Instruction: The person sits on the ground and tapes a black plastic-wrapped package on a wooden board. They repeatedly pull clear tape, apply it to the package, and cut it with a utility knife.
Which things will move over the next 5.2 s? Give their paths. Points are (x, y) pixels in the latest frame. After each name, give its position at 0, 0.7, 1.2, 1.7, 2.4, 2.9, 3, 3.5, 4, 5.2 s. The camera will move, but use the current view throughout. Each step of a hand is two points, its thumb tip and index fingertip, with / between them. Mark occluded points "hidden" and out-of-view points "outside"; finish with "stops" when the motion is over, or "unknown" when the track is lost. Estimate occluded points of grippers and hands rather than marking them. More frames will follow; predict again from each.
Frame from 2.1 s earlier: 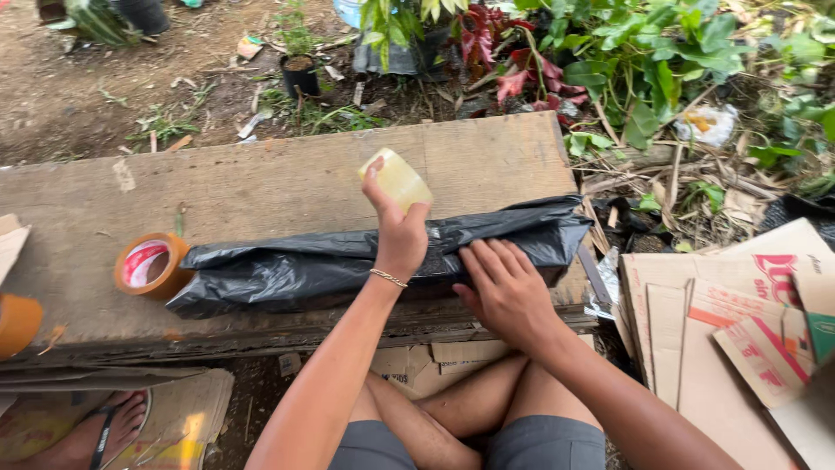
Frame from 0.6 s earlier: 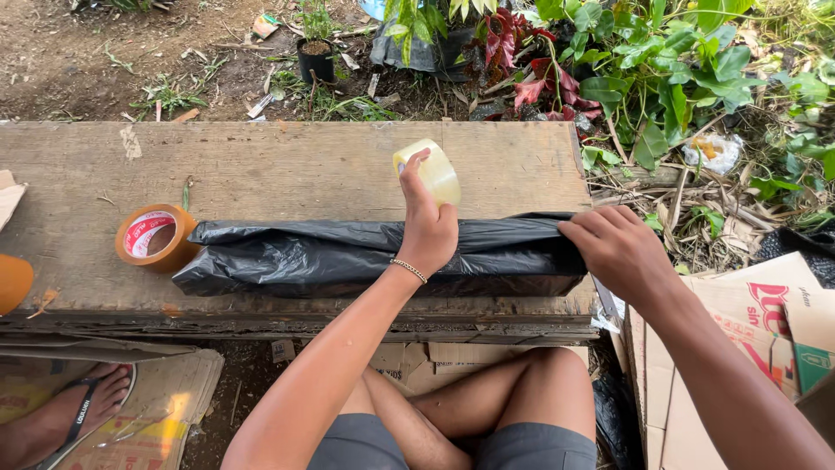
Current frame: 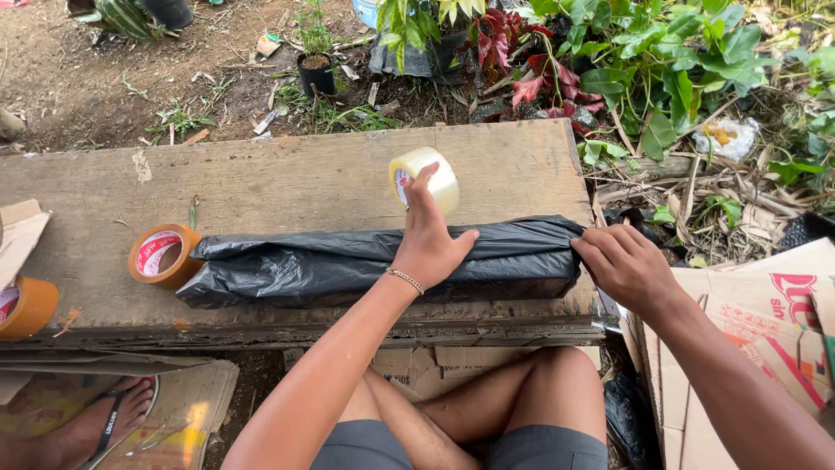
clear tape roll: (424, 183) (438, 190) (447, 196) (512, 199) (500, 370) (523, 384) (533, 367) (542, 343) (543, 339) (538, 344)
left hand: (474, 232)/(432, 165) (494, 262)/(456, 173) (468, 230)/(444, 166) (548, 189)/(538, 155) (518, 316)/(509, 317) (522, 250)/(514, 246) (529, 224)/(518, 220) (521, 223)/(515, 218) (519, 232)/(511, 202) (534, 231)/(500, 212)
right hand: (589, 253)/(577, 240) (473, 279)/(482, 219) (531, 302)/(508, 271) (518, 304)/(556, 246) (498, 426)/(508, 378) (522, 391)/(541, 366) (525, 386)/(576, 355) (531, 363)/(608, 323) (531, 355)/(612, 309) (520, 355)/(616, 296)

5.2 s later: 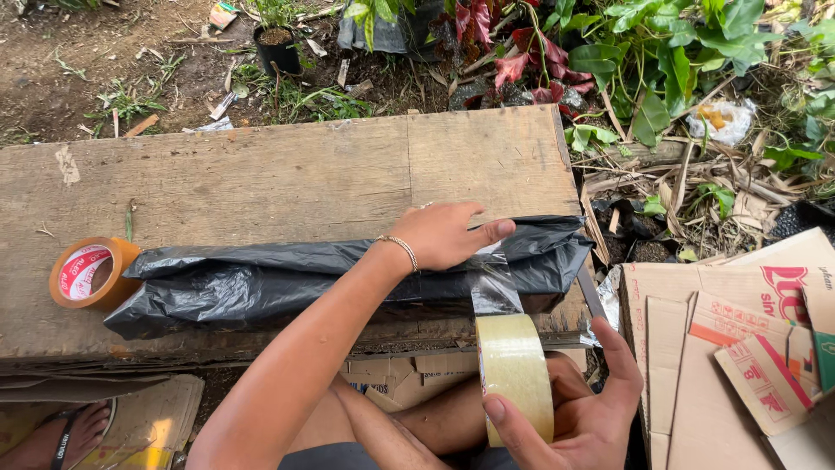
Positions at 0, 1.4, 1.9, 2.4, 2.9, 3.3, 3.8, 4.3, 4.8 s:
clear tape roll: (514, 379) (522, 375) (515, 374) (520, 379) (522, 367) (481, 371) (486, 380) (469, 363) (464, 388)
left hand: (512, 238)/(476, 212) (459, 307)/(461, 242) (461, 307)/(471, 244) (466, 310)/(487, 221) (458, 337)/(467, 231) (482, 307)/(497, 331) (472, 305)/(498, 325) (460, 273)/(492, 296) (459, 310)/(483, 327)
right hand: (494, 394)/(604, 321) (526, 396)/(610, 332) (521, 397)/(602, 330) (526, 405)/(607, 337) (533, 407)/(609, 335) (498, 419)/(556, 340) (543, 330)/(535, 306) (493, 344)/(477, 315) (511, 308)/(513, 264)

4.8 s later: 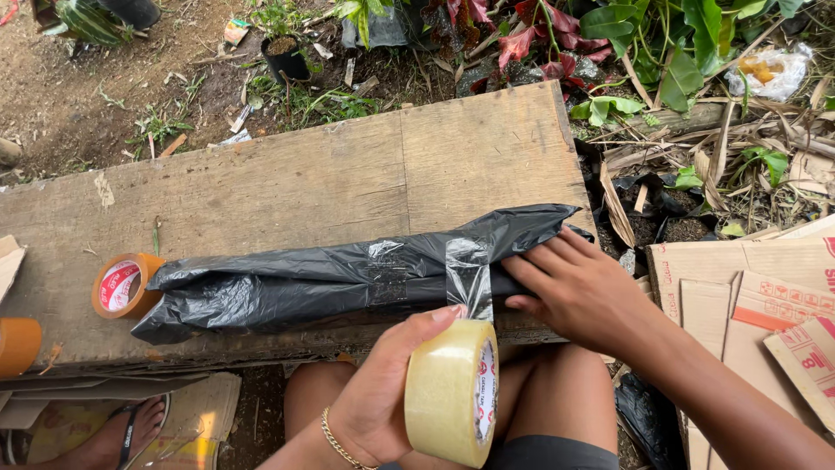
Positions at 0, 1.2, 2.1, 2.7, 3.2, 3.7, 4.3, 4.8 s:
clear tape roll: (451, 389) (486, 399) (490, 399) (492, 398) (482, 397) (474, 385) (476, 380) (486, 382)
black plastic-wrapped package: (363, 277) (356, 278) (352, 279) (355, 275) (355, 275) (345, 280) (355, 281) (355, 281)
left hand: (444, 311)/(472, 326) (485, 377)/(474, 322) (490, 377)/(474, 323) (493, 382)/(476, 323) (482, 378)/(474, 323) (485, 395)/(474, 321) (481, 385)/(470, 313) (489, 381)/(476, 314)
right hand: (509, 303)/(510, 258) (521, 298)/(555, 236) (493, 335)/(444, 229) (507, 315)/(531, 216) (505, 311)/(545, 206) (504, 307)/(531, 211) (524, 301)/(457, 275) (686, 249)/(701, 227)

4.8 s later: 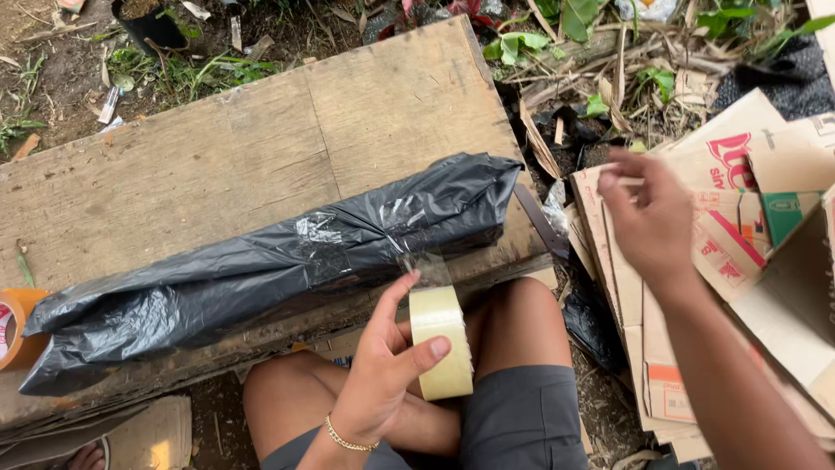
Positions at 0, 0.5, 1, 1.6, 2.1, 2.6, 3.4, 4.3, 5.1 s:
clear tape roll: (440, 342) (438, 349) (426, 368) (420, 370) (424, 378) (390, 392) outside (303, 439) (451, 286)
black plastic-wrapped package: (280, 268) (280, 268) (280, 268) (280, 268) (280, 268) (287, 283) (329, 238) (267, 278) (318, 248)
utility knife blade: (538, 219) (543, 198) (436, 296) (522, 257) hidden hidden (474, 292) stops
left hand: (442, 340)/(419, 276) (439, 340)/(429, 281) (433, 354)/(430, 294) (427, 349)/(427, 297) (432, 358)/(433, 307) (402, 372)/(427, 325) outside/(352, 428) outside/(274, 388) (210, 270)/(211, 256)
right hand: (602, 174)/(612, 150) (544, 209)/(552, 203) (501, 300)/(464, 286) (530, 247)/(521, 239) (454, 252)/(467, 168) (391, 314)/(380, 203) (453, 231)/(375, 130) (362, 454)/(353, 424) (510, 285)/(465, 268)

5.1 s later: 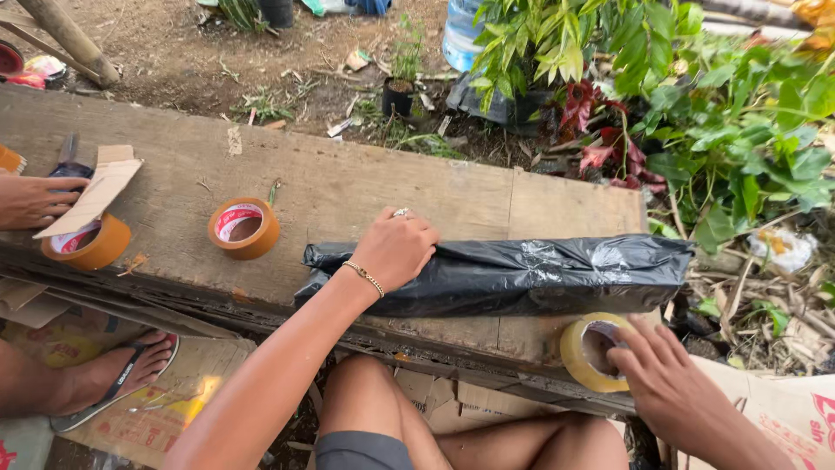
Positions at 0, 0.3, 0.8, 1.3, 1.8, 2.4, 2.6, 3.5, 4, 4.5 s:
left hand: (429, 249)/(432, 241) (420, 239)/(427, 236) (483, 318)/(484, 276) (452, 303)/(432, 248) (445, 259)/(442, 224) (446, 243)/(445, 237) (444, 244)/(443, 238) (454, 236)/(452, 235) (450, 247)/(452, 243) (445, 265)/(445, 251)
right hand: (640, 380)/(611, 346) (496, 276)/(508, 235) (461, 236)/(466, 232) (470, 255)/(465, 243) (467, 260)/(466, 247) (461, 304)/(493, 271) (447, 298)/(475, 258) (417, 285)/(426, 255) (414, 295)/(415, 261) (402, 297)/(409, 278)

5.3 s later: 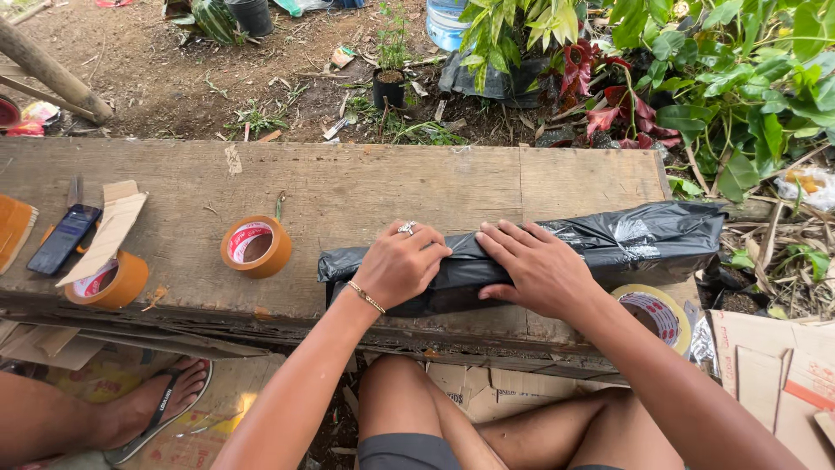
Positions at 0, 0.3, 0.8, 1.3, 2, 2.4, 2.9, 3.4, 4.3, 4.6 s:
left hand: (437, 258)/(443, 256) (446, 253)/(442, 235) (491, 271)/(474, 224) (486, 255)/(483, 234) (489, 245)/(491, 221) (528, 286)/(527, 269) (470, 290)/(461, 249) (392, 280)/(375, 273) (487, 243)/(485, 238) (487, 242)/(488, 232)
right hand: (482, 297)/(484, 231) (486, 295)/(485, 242) (510, 264)/(506, 203) (504, 251)/(497, 208) (509, 250)/(505, 237) (502, 241)/(504, 237) (506, 248)/(502, 236) (523, 259)/(506, 239) (485, 301)/(508, 255) (458, 295)/(486, 244)

